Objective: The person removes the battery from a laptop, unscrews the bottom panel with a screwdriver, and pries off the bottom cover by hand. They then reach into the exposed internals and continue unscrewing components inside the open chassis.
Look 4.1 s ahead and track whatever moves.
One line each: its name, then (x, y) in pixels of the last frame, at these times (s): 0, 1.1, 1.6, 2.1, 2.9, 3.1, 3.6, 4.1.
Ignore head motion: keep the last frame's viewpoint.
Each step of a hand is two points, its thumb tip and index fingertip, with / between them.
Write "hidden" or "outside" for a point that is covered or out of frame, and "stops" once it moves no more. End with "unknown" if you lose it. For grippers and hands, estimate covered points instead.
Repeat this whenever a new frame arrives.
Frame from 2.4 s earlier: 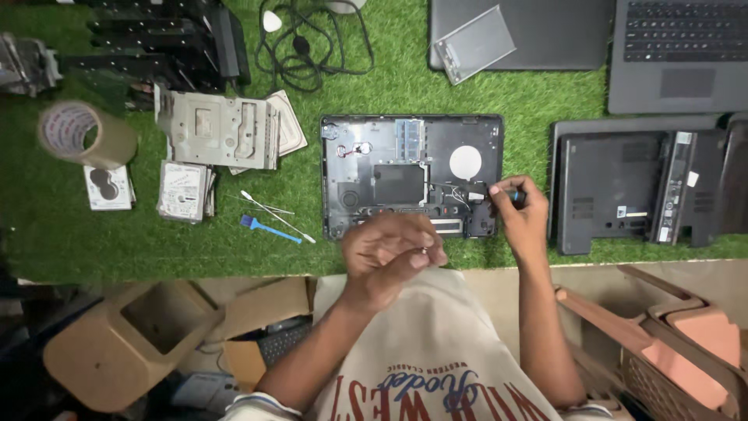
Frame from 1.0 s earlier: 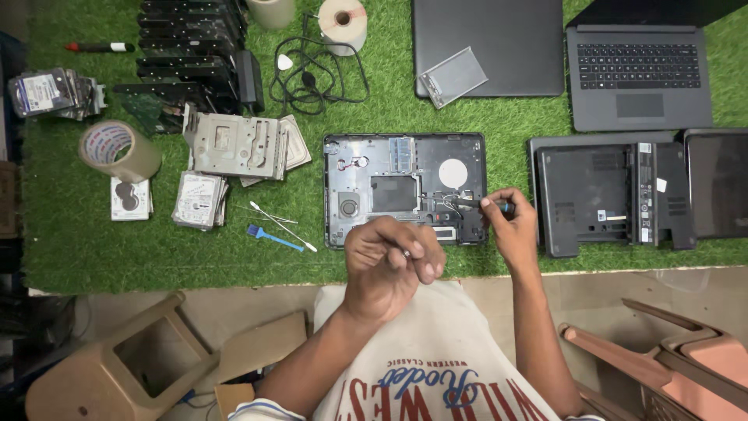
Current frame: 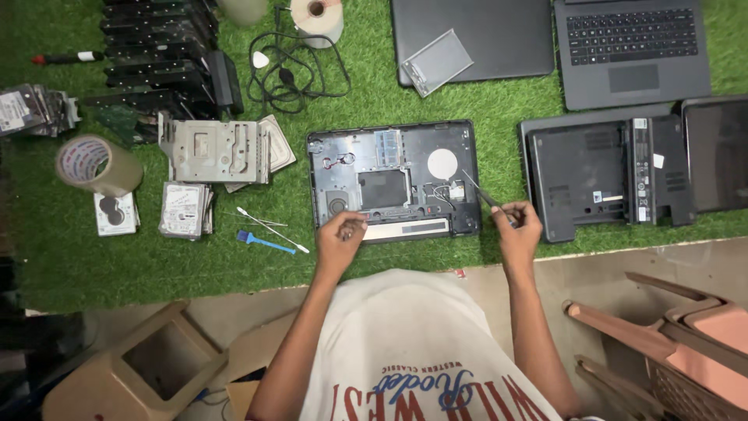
black screwdriver with blue cap: (487, 198) (568, 278) (585, 240) (519, 203) (487, 205) (483, 204) (436, 193) (389, 164)
left hand: (365, 225)/(365, 218) (530, 179)/(537, 178) (402, 166)/(404, 155) (360, 180)/(375, 158) (364, 181)/(375, 161) (363, 181)/(374, 162) (364, 182)/(376, 154) (321, 201)/(307, 181)
right hand: (495, 209)/(504, 208) (571, 292)/(578, 298) (595, 255)/(600, 260) (539, 210)/(543, 212) (502, 208)/(508, 211) (499, 208)/(504, 211) (446, 190)/(453, 190) (395, 159)/(405, 156)

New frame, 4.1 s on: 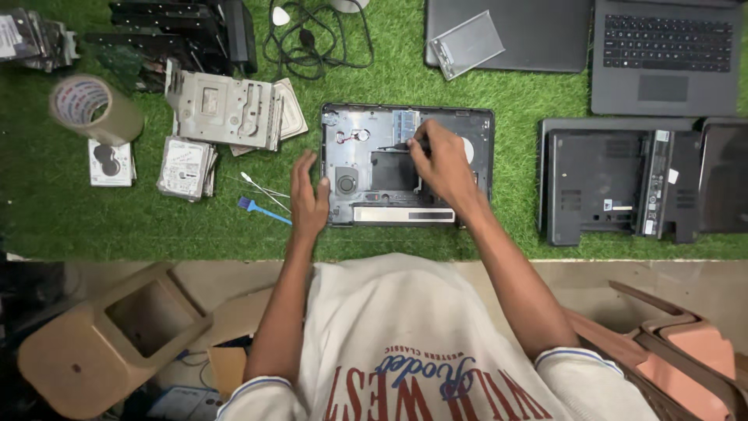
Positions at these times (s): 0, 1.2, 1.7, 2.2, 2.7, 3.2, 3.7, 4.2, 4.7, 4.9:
left hand: (327, 177)/(314, 153) (329, 173)/(317, 153) (329, 173)/(318, 153) (332, 170)/(320, 151) (372, 143)/(377, 137) (376, 142)/(371, 128) (322, 159)/(312, 147) stops
right hand: (411, 141)/(421, 139) (376, 127)/(386, 115) (374, 125)/(389, 117) (380, 132)/(384, 119) (377, 134)/(380, 122) (369, 144)/(374, 126) (391, 148)/(379, 126) (376, 129)/(386, 118) (376, 135)/(377, 114) (375, 126)/(387, 111)

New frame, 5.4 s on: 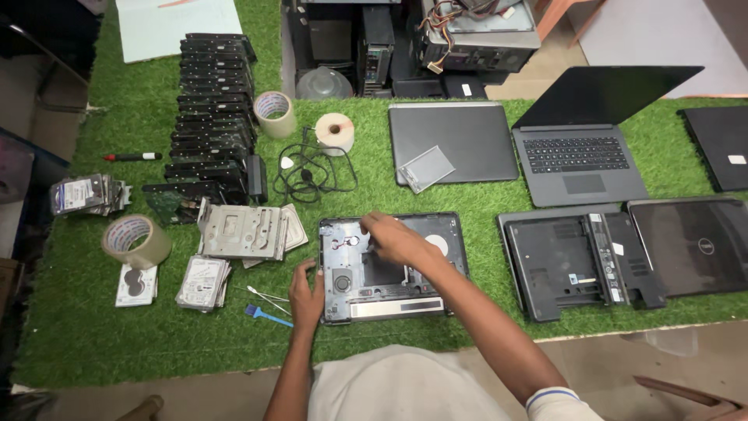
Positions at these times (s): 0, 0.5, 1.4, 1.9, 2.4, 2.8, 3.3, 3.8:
left hand: (320, 272)/(312, 263) (320, 271)/(313, 263) (320, 271)/(313, 263) (320, 272)/(313, 263) (320, 271)/(313, 264) (320, 271)/(313, 263) (336, 263)/(330, 254) (343, 266)/(337, 254)
right hand: (373, 244)/(366, 230) (374, 249)/(364, 228) (370, 247)/(366, 224) (374, 244)/(364, 221) (373, 245)/(367, 226) (371, 239)/(372, 224) (381, 239)/(381, 224) (381, 241)/(381, 228)

